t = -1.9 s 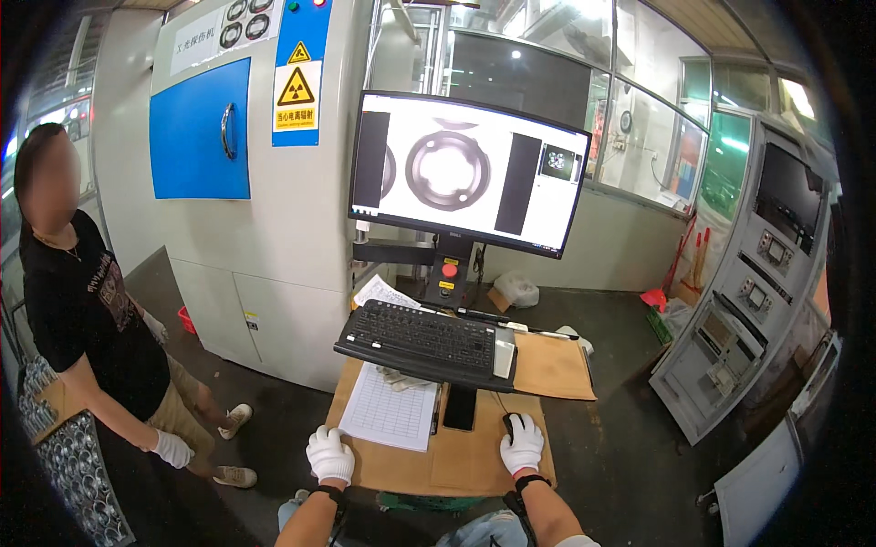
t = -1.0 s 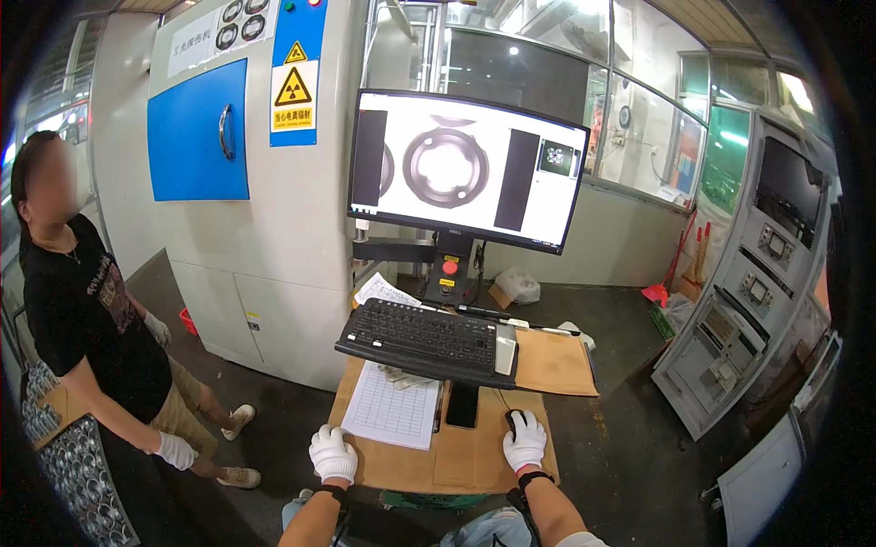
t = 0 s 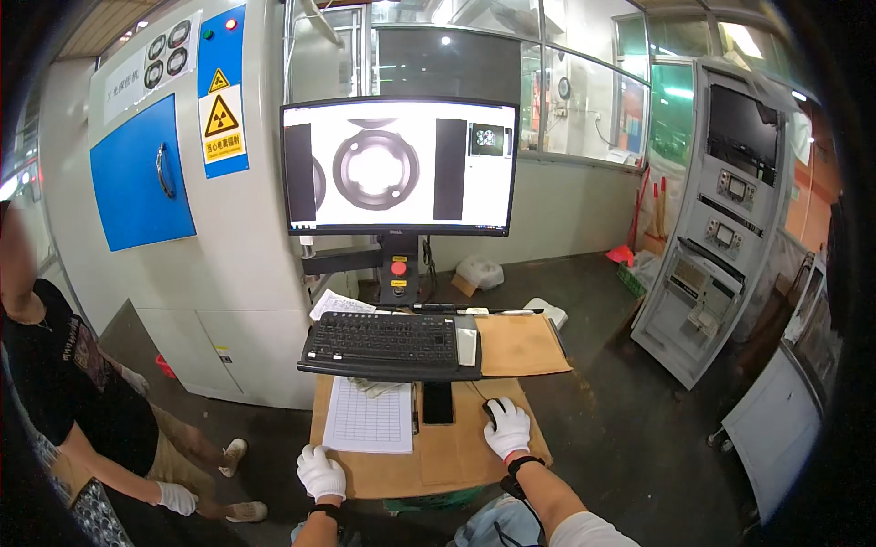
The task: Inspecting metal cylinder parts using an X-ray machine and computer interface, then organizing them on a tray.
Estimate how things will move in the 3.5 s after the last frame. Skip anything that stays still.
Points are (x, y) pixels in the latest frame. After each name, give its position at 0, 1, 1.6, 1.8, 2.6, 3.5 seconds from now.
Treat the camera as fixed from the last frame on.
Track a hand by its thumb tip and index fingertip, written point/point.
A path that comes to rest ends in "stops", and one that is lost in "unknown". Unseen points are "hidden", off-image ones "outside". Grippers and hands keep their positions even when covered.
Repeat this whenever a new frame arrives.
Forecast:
black computer mouse: (494, 410) (498, 411) (501, 426) (502, 429) (516, 440) (516, 440)
black pen: (415, 414) (415, 414) (415, 414) (415, 414) (424, 415) (480, 481)
white printed record sheet: (370, 416) (370, 416) (370, 416) (370, 416) (370, 416) (388, 477)
left hand: (330, 461)/(325, 452) (331, 460)/(328, 453) (333, 486)/(309, 470) (335, 495)/(311, 481) (346, 505)/(344, 488) (394, 527)/(399, 516)
right hand: (491, 424)/(491, 404) (494, 426)/(494, 406) (493, 437)/(501, 411) (493, 441)/(503, 413) (413, 440)/(414, 439) (463, 499)/(463, 496)

